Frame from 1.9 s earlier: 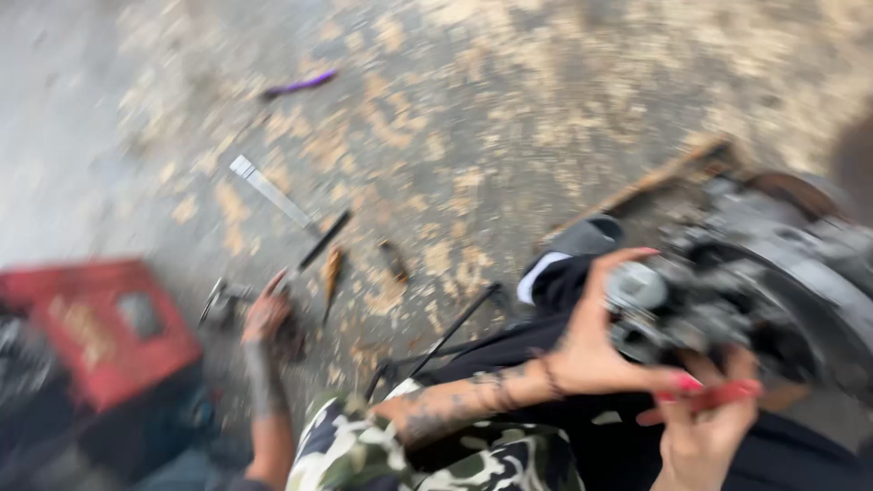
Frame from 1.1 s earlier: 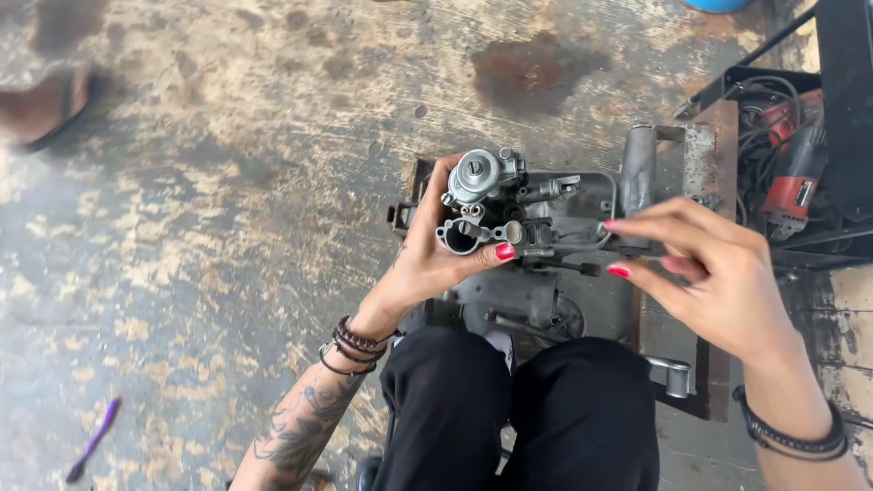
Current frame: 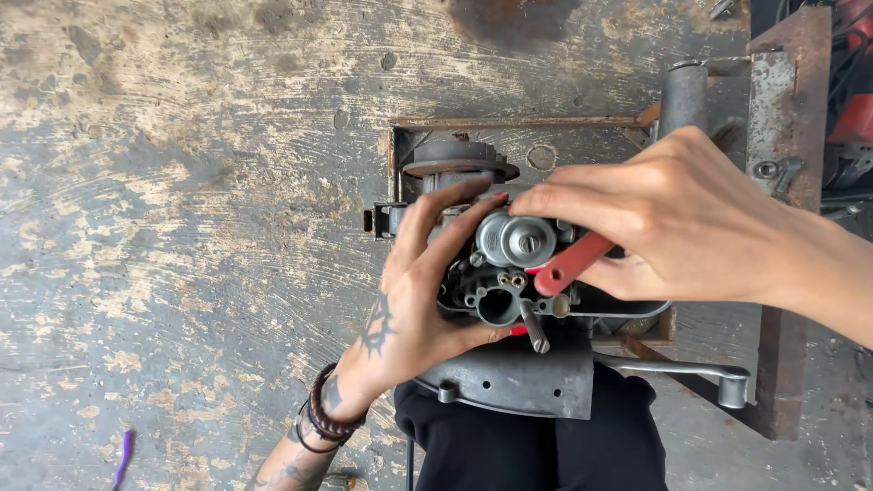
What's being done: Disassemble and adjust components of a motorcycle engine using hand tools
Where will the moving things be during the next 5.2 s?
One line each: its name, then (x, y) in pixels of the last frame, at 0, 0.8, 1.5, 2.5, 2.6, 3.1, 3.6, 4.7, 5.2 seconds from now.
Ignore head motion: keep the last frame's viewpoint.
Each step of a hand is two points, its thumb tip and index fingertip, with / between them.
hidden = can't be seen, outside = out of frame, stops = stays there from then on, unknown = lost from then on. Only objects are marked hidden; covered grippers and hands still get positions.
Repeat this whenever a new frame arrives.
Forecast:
metal carburetor: (518, 266) (510, 260) (504, 257) (504, 254) (499, 252) (578, 253) (505, 258) stops
red-handled wire brush: (580, 256) (546, 250) (532, 247) (541, 253) (535, 258) (656, 261) (546, 263) (592, 285) (580, 291)
left hand: (533, 329)/(498, 196) (529, 321)/(489, 202) (528, 325)/(482, 209) (527, 330)/(484, 206) (511, 327)/(484, 198) (336, 230)/(385, 167) (446, 301)/(438, 205) (494, 307)/(492, 214) (494, 287)/(498, 207)
right hand: (559, 243)/(524, 200) (542, 247)/(508, 197) (529, 255)/(499, 194) (544, 243)/(511, 190) (545, 222)/(507, 193) (607, 272)/(582, 187) (551, 218)/(516, 203) (618, 237)/(581, 224) (593, 255)/(592, 243)

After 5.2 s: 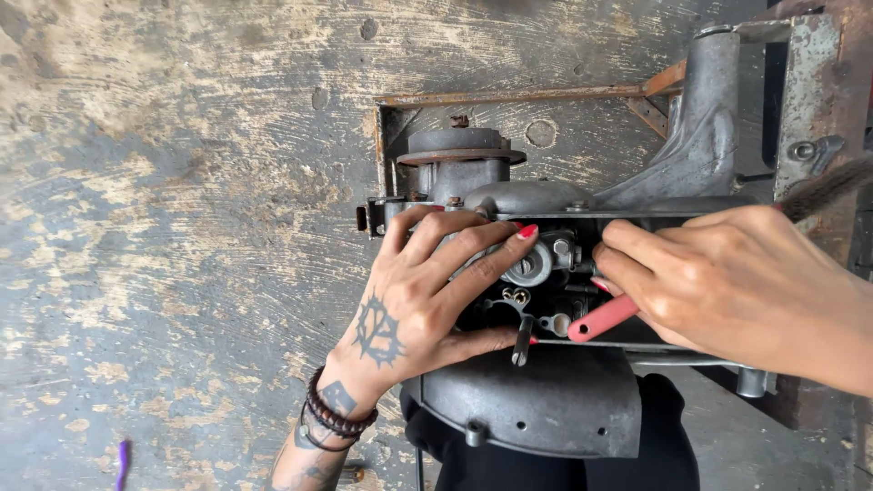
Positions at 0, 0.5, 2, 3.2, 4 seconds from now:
metal carburetor: (529, 280) (533, 283) (549, 290) (536, 288) (536, 288)
red-handled wire brush: (614, 314) (661, 316) hidden hidden (853, 95)
left hand: (530, 331)/(530, 236) (523, 342)/(527, 238) (523, 342)/(520, 258) (401, 362)/(363, 305) outside/(235, 475)
right hand: (628, 273)/(626, 259) (678, 260)/(632, 251) (747, 435)/(717, 386) unknown

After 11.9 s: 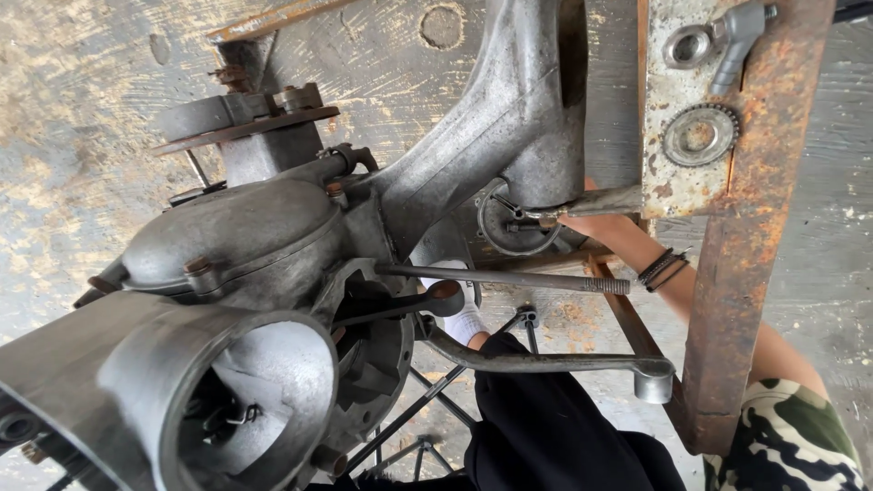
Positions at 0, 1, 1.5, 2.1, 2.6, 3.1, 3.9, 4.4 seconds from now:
right hand: (542, 210)/(558, 209) (561, 228)/(547, 221) (550, 223)/(567, 220) outside outside outside outside outside

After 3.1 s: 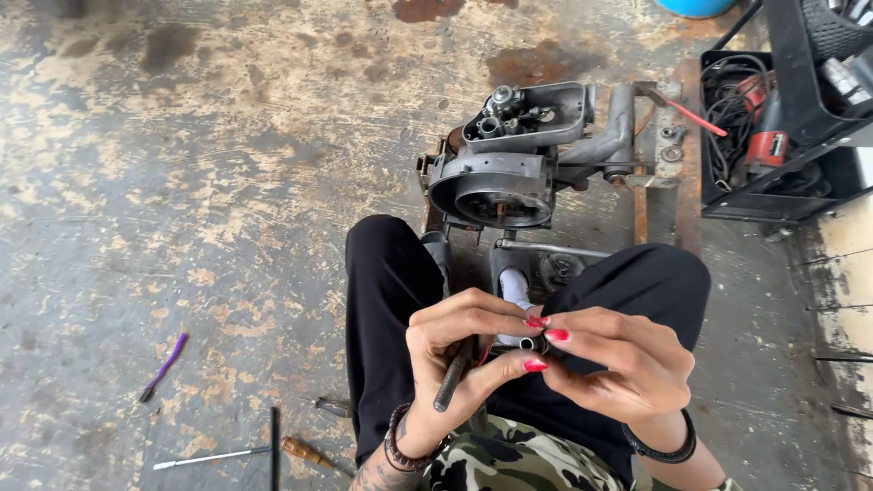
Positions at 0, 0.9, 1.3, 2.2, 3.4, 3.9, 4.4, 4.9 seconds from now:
T-handle socket wrench: (458, 371) (469, 331) (457, 308) (451, 306) (505, 82) (572, 90) (568, 128) (535, 108)
small metal sleeve bolt: (532, 344) (507, 265) (482, 231) (445, 246) (458, 76) (441, 94) (439, 86) (464, 86)
left hand: (544, 358)/(536, 332) (508, 265)/(509, 258) (484, 231)/(487, 236) (445, 245)/(453, 242) (459, 90)/(457, 80) (442, 101)/(445, 86) (444, 93)/(444, 79) (463, 93)/(466, 71)
right hand: (539, 353)/(561, 334) (516, 284)/(527, 269) (486, 255)/(500, 234) (460, 311)/(451, 307) (459, 73)/(463, 62) (549, 66)/(546, 61) (555, 98)/(557, 95) (517, 93)/(506, 76)

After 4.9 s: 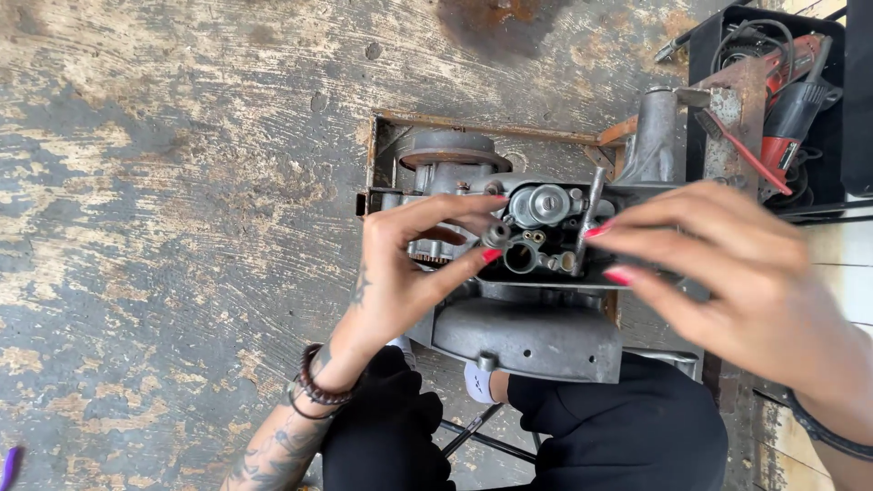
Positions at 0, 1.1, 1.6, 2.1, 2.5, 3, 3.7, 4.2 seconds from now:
T-handle socket wrench: (600, 229) (666, 238) stops
small metal sleeve bolt: (496, 236) hidden (458, 260) hidden hidden hidden hidden hidden
left hand: (494, 249)/(501, 204) (450, 269)/(470, 196) (444, 269)/(469, 193) (460, 282)/(472, 204) (466, 295)/(466, 211) (461, 300)/(475, 213) (466, 290)/(461, 206) (458, 286)/(461, 203)
right hand: (615, 274)/(596, 237) (493, 256)/(495, 266) (487, 247)/(501, 271) (482, 249)/(494, 263) (484, 261)/(483, 260) (496, 255)/(497, 269) (498, 264)/(499, 275) (491, 264)/(507, 281)

